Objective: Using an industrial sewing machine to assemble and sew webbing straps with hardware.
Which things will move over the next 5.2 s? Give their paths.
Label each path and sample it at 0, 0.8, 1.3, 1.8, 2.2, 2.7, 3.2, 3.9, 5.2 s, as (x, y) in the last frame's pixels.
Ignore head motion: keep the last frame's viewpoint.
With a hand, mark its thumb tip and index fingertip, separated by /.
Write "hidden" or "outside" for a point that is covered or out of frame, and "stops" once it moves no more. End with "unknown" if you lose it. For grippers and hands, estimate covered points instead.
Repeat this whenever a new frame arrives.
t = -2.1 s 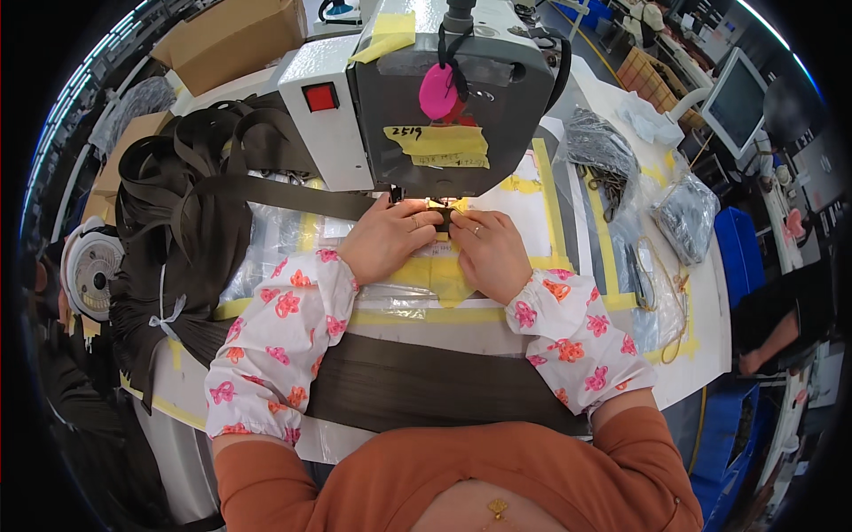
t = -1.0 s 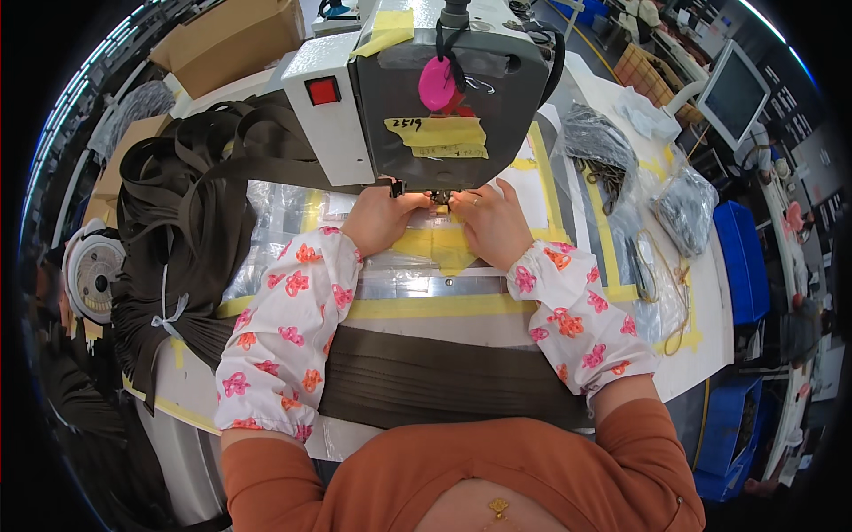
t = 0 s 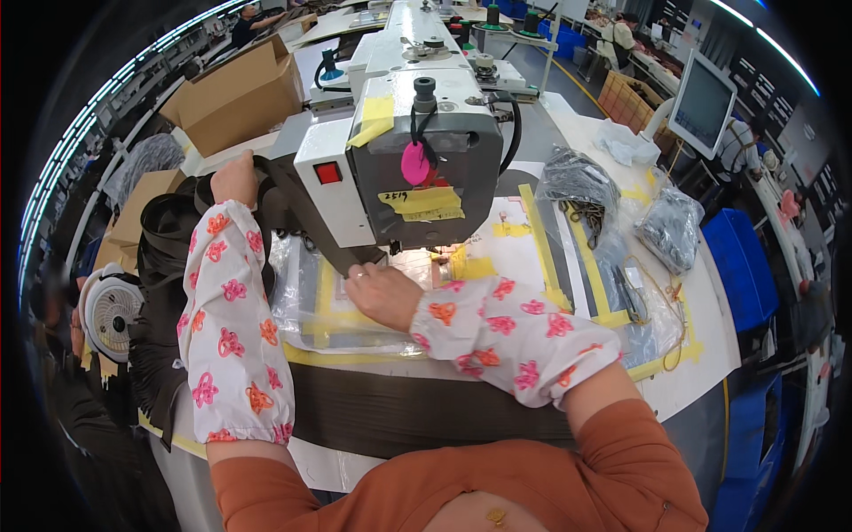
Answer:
dark olive webbing strap: (310, 217) (327, 230) (327, 230) (327, 230) hidden hidden hidden hidden hidden
dark olive webbing strap: hidden hidden (291, 370) (297, 286) (302, 284) (304, 287) (294, 283) (298, 283) (316, 286)
metal snap hook: (417, 255) (375, 268) stops
metal snap hook: hidden hidden hidden hidden hidden hidden (468, 276) (444, 291) (450, 299)
left hand: (248, 167)/(248, 160) (391, 396)/(390, 377) (387, 378)/(392, 371) (391, 330)/(399, 289) (447, 321)/(444, 315) (448, 311)/(441, 307) (423, 284)/(416, 282) (436, 298)/(428, 292) (439, 301)/(433, 304)
right hand: (364, 296)/(366, 286) (449, 400)/(444, 375) (447, 390)/(438, 374) (427, 345)/(434, 358) (555, 208)/(558, 202) (572, 203)/(570, 197) (477, 274)/(472, 279) (442, 298)/(451, 285) (448, 298)/(450, 314)

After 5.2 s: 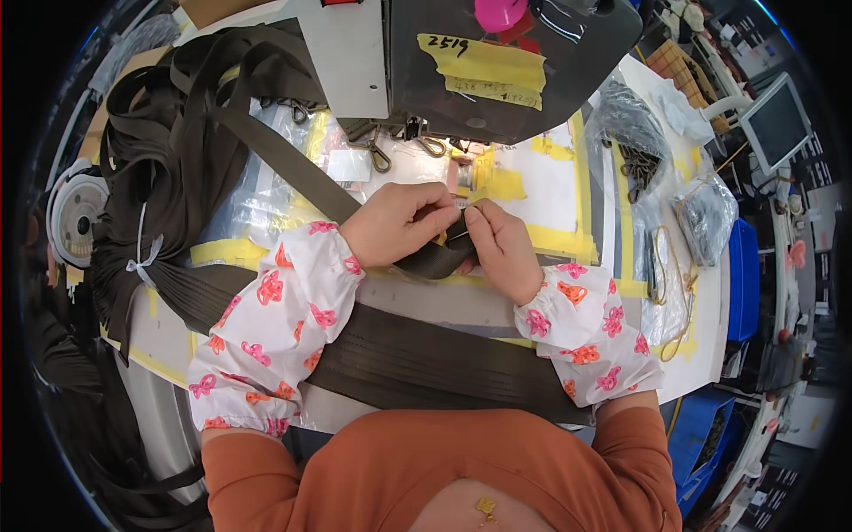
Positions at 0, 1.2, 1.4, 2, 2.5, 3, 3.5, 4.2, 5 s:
dark olive webbing strap: (296, 170) (339, 143) (342, 130) (362, 133) (353, 128) (348, 128) (340, 128) (305, 137) (303, 130)
metal snap hook: (465, 213) (503, 232) (476, 183) (492, 185) (478, 183) hidden hidden hidden hidden
left hand: (451, 212)/(442, 214) (452, 196)/(456, 182) (444, 186)/(450, 173) (450, 196)/(462, 181) (454, 197)/(458, 183) (445, 196)/(455, 186) (436, 193)/(453, 178) (441, 191)/(458, 180) (435, 178)/(445, 173)
right hand: (463, 211)/(461, 230) (485, 180)/(466, 199) (486, 167)/(486, 163) (479, 191)/(488, 165) (477, 189)/(486, 164) (477, 192)/(471, 168) (482, 197)/(474, 173) (483, 198)/(478, 182) (485, 191)/(478, 178)

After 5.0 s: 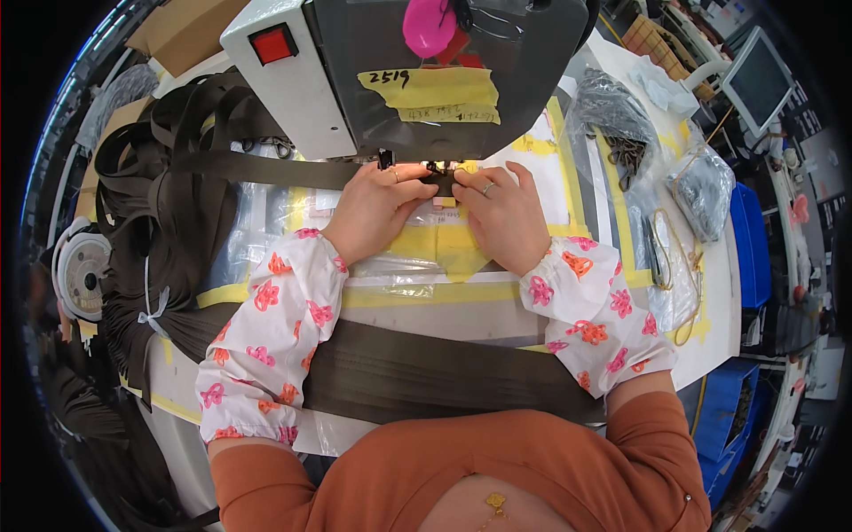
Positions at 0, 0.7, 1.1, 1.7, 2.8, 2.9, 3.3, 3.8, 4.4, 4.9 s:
dark olive webbing strap: (282, 172) (274, 153) (269, 155) (268, 176) (246, 156) (316, 165) (277, 178) (266, 122) (302, 166) (302, 166)
dark olive webbing strap: hidden hidden hidden hidden hidden hidden hidden hidden (404, 341) (373, 264)
metal snap hook: hidden hidden hidden hidden (444, 176) (439, 182) (458, 185) (406, 200) (339, 223) (339, 223)
left hand: (419, 199)/(428, 192) (413, 184)/(425, 174) (414, 184)/(427, 177) (416, 213)/(418, 205) (327, 160)/(331, 146) (287, 162)/(286, 147) (218, 175)/(224, 162) (205, 98)/(196, 84) (374, 359)/(376, 333) (276, 210)/(252, 217)
right hand: (470, 205)/(462, 193) (475, 196)/(459, 176) (469, 197)/(454, 176) (461, 212)/(452, 201) (464, 192)/(449, 184) (464, 192)/(451, 184) (465, 199)/(469, 186) (326, 202)/(318, 193) (451, 373)/(444, 339) (473, 297)/(486, 297)

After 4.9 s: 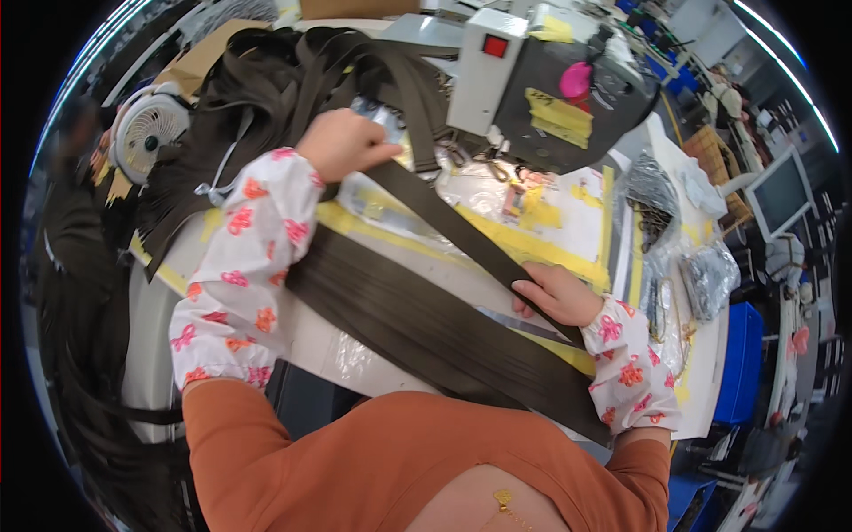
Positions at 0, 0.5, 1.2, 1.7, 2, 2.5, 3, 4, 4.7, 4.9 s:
dark olive webbing strap: (453, 223) (388, 162) (379, 156) (382, 159) (384, 149) (402, 154) (403, 167) (451, 165) (456, 162) (461, 152)
metal snap hook: hidden hidden (628, 205) (532, 222) (524, 231) (510, 247) (518, 266) (543, 244) (545, 263) (542, 239)
left hand: (395, 152)/(369, 150) (510, 271)/(507, 257) (503, 233)/(494, 234) (509, 222)/(500, 219) (495, 226)/(487, 223) (496, 214)/(495, 206) (493, 238)/(512, 214) (518, 249)/(526, 244) (508, 220)/(518, 206) (508, 207)/(513, 196)
right hand: (517, 280)/(523, 287) (542, 251)/(543, 258) (625, 205)/(630, 204) (524, 228)/(530, 222) (500, 234)/(512, 220) (517, 218)/(504, 236) (516, 220)/(503, 242) (550, 190)/(533, 200) (532, 214)/(518, 225) (544, 202)/(525, 214)

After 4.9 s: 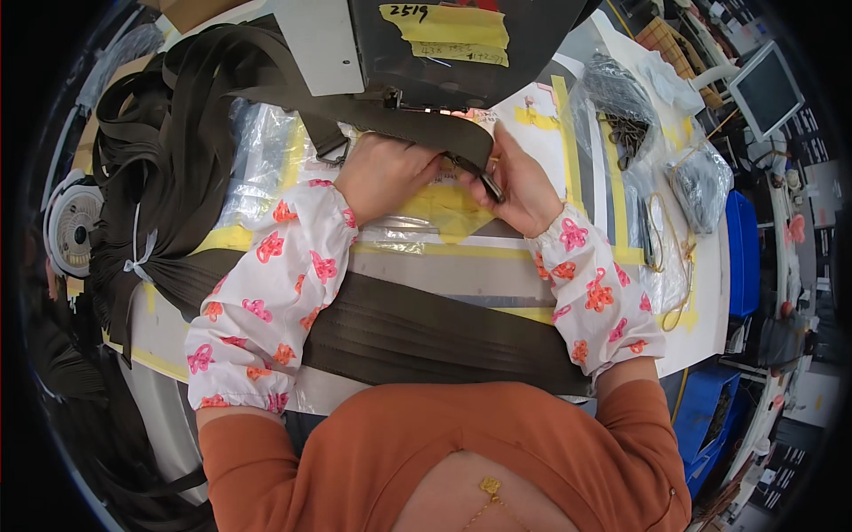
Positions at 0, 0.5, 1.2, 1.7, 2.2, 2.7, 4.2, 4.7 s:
dark olive webbing strap: (359, 114) (334, 109) (343, 113) (324, 117) (278, 72) (294, 91) (264, 69) (257, 66)
metal snap hook: (491, 188) (483, 145) (471, 155) hidden hidden hidden hidden hidden
left hand: (437, 161)/(440, 146) (431, 164)/(441, 147) (435, 170)/(443, 153) (418, 183)/(423, 170) (418, 165)/(436, 148) (416, 170)/(441, 151) (407, 142)/(417, 137) (406, 143)/(431, 132)
right hand: (483, 141)/(461, 162) (464, 155)/(472, 134) (463, 163)/(472, 141) (466, 171)/(455, 149) (468, 170)/(459, 149) (468, 172)/(459, 153) (477, 155)/(461, 135) (475, 156)/(457, 135)

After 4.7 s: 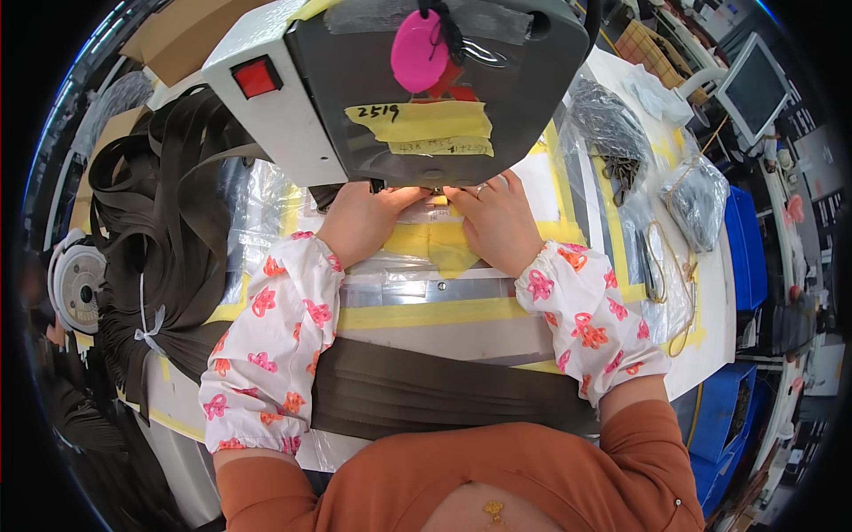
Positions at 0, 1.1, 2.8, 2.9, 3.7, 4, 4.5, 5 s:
dark olive webbing strap: (240, 152) (220, 155) (289, 182) (303, 181) (212, 173) (259, 157) stops
dark olive webbing strap: hidden hidden hidden hidden hidden (393, 361) (383, 286) (284, 250)
metal snap hook: hidden (449, 199) (335, 180) (338, 178) (318, 170) (339, 184) stops
left hand: (401, 206)/(424, 192) (392, 212)/(413, 206) (280, 114)/(274, 99) (314, 124)/(311, 100) (299, 174)/(293, 158) (379, 376)/(374, 353) (298, 247)/(285, 255) (450, 322)/(445, 296)
right hand: (470, 213)/(449, 192) (455, 223)/(442, 209) (320, 227)/(312, 217) (321, 228)/(311, 215) (329, 215)/(318, 190) (415, 344)/(407, 316) (486, 315)/(491, 315) (471, 313)/(472, 323)

